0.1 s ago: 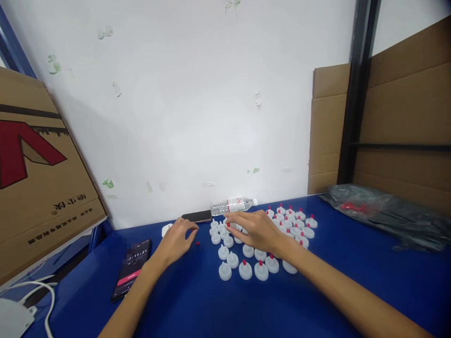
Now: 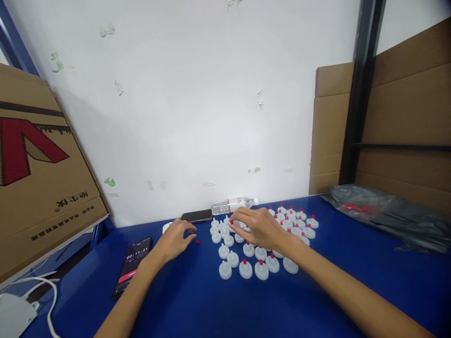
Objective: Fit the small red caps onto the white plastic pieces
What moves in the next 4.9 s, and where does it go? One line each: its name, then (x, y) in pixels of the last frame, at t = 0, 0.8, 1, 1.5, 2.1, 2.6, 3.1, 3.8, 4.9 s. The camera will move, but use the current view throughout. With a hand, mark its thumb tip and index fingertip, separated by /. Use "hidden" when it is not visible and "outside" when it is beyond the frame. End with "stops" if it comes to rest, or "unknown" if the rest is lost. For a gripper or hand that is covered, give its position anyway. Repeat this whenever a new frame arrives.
white plastic spouted piece: hidden hidden hidden hidden hidden (252, 212) (253, 221) (251, 224) (230, 230)
white plastic spouted piece: (237, 225) (238, 236) (238, 237) (238, 237) (238, 237) (238, 237) (238, 237) (238, 237) hidden
small red cap: (232, 223) (237, 229) (238, 231) (238, 231) (238, 231) (238, 231) (238, 231) (238, 231) hidden
left hand: (196, 234)/(197, 232) (199, 238)/(202, 240) (201, 238)/(204, 239) (204, 237)/(207, 240) (208, 233)/(213, 230) (210, 235)/(215, 235) (210, 236)/(215, 236) (211, 238)/(215, 239) (212, 229)/(217, 224)
right hand: (234, 224)/(231, 223) (233, 243)/(234, 244) (235, 218)/(239, 226) (236, 226)/(238, 236) (236, 221)/(236, 216) (251, 214)/(249, 213) (253, 221)/(253, 222) (253, 222)/(252, 224) (228, 234)/(226, 232)

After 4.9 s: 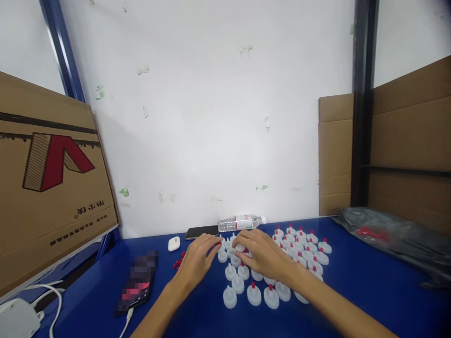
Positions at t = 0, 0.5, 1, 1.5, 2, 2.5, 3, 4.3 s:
white plastic spouted piece: (238, 248) (233, 249) (229, 253) hidden hidden hidden hidden hidden
left hand: (220, 246)/(225, 241) (225, 249)/(233, 245) (226, 253)/(230, 239) (229, 264)/(237, 264) (191, 236)/(193, 241) (194, 239)/(195, 244) (188, 270)/(189, 264) (201, 245)/(202, 249)
right hand: (237, 253)/(235, 250) (239, 253)/(237, 256) (233, 257)/(231, 263) (227, 266)/(227, 270) (237, 243)/(231, 233) (237, 251)/(235, 252) (237, 255)/(238, 269) (235, 250)/(228, 231)

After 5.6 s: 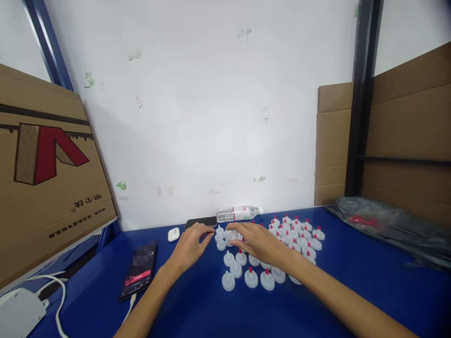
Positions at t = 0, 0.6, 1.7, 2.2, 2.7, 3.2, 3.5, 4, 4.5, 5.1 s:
white plastic spouted piece: (229, 259) (229, 259) (229, 259) (229, 259) (229, 259) (229, 259) (229, 259) (229, 259) (230, 258) (231, 244)
white plastic spouted piece: (230, 235) (231, 236) (224, 241) (223, 241) (234, 237) (239, 242) (241, 245) hidden hidden hidden
small red cap: hidden (224, 236) (215, 242) (222, 238) (228, 234) (232, 240) (236, 243) hidden hidden hidden
left hand: (214, 234)/(218, 232) (225, 235)/(228, 235) (213, 241)/(226, 243) (229, 248)/(231, 243) (203, 220)/(204, 227) (187, 232)/(184, 238) (186, 239)/(184, 242) (183, 241)/(183, 243) (185, 229)/(190, 224) (216, 228)/(217, 223)
right hand: (233, 244)/(225, 230) (234, 244)/(225, 228) (227, 249)/(225, 244) (227, 245)/(223, 241) (230, 238)/(230, 237) (234, 240)/(230, 243) (235, 242)/(231, 246) (236, 242)/(234, 247) (227, 254)/(227, 258) (229, 245)/(228, 240)

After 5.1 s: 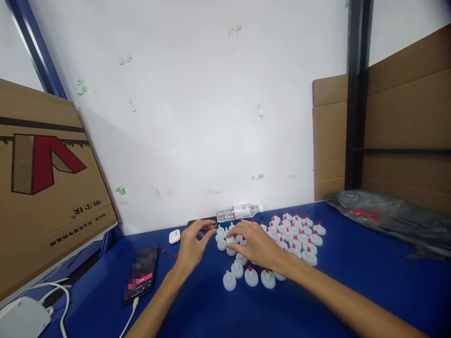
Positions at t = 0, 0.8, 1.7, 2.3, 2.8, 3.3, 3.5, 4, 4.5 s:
white plastic spouted piece: (237, 269) (237, 269) (237, 269) (237, 269) (237, 269) (237, 269) (237, 269) (235, 267) (233, 235)
white plastic spouted piece: (231, 243) (231, 238) (231, 243) (242, 244) (248, 246) (247, 245) hidden hidden hidden
small red cap: (215, 228) (224, 232) (231, 236) (235, 238) (246, 241) hidden hidden hidden hidden
left hand: (215, 229)/(216, 224) (225, 233)/(220, 227) (224, 245)/(229, 246) (214, 227)/(219, 235) (169, 230)/(169, 233) (164, 244)/(165, 242) (162, 243)/(164, 243) (163, 245)/(164, 244) (156, 251)/(161, 248)
right hand: (228, 245)/(227, 240) (230, 244)/(226, 234) (229, 247)/(226, 248) (236, 235)/(235, 241) (246, 255)/(249, 257) (244, 255)/(251, 252) (238, 255)/(242, 253) (232, 263)/(235, 263) (234, 239)/(235, 240)

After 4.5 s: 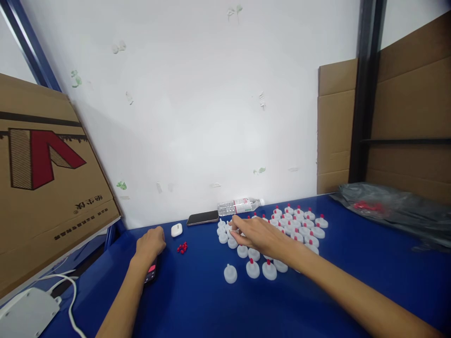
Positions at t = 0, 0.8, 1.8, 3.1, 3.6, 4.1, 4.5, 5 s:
white plastic spouted piece: (230, 274) (230, 274) (230, 274) (230, 274) (230, 274) (230, 274) (230, 274) (226, 263)
white plastic spouted piece: (234, 228) (234, 234) (236, 231) (248, 210) (266, 208) hidden hidden hidden
small red cap: hidden hidden (233, 231) (240, 208) (264, 202) hidden hidden hidden
left hand: (158, 244)/(163, 242) (159, 240)/(162, 241) (232, 232)/(233, 230) (216, 221)/(225, 232) (191, 217)/(188, 229) (186, 233)/(187, 238) (188, 233)/(184, 241) (191, 237)/(188, 246)
right hand: (234, 232)/(236, 233) (234, 239)/(230, 240) (237, 232)/(233, 232) (242, 211)/(240, 208) (268, 206)/(266, 208) (261, 203)/(259, 204) (226, 268)/(228, 259) (224, 263)/(227, 263)

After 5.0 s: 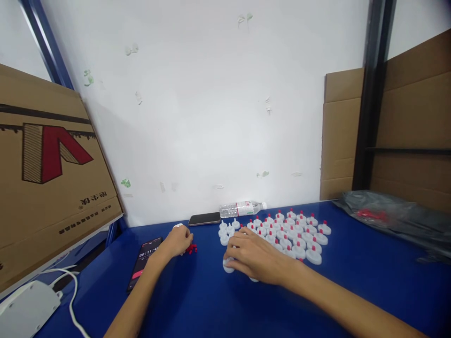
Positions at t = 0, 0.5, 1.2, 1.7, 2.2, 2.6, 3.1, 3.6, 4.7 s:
white plastic spouted piece: (228, 265) (230, 256) (234, 239) (237, 237) (238, 238) (237, 236) (257, 214) (274, 195) hidden
small red cap: hidden hidden (200, 226) (230, 239) (232, 238) (231, 236) (250, 211) (266, 190) hidden
left hand: (193, 237)/(189, 246) (183, 251)/(187, 251) (200, 227)/(202, 225) (234, 241)/(231, 242) (235, 240)/(233, 240) (234, 236)/(233, 236) (234, 248)/(241, 242) (199, 218)/(192, 234) (186, 271)/(200, 270)
right hand: (227, 265)/(229, 265) (229, 256)/(231, 255) (232, 242)/(229, 241) (237, 239)/(233, 238) (238, 238)/(237, 242) (236, 234)/(234, 237) (230, 244)/(220, 243) (267, 192)/(266, 191) (276, 195)/(277, 203)

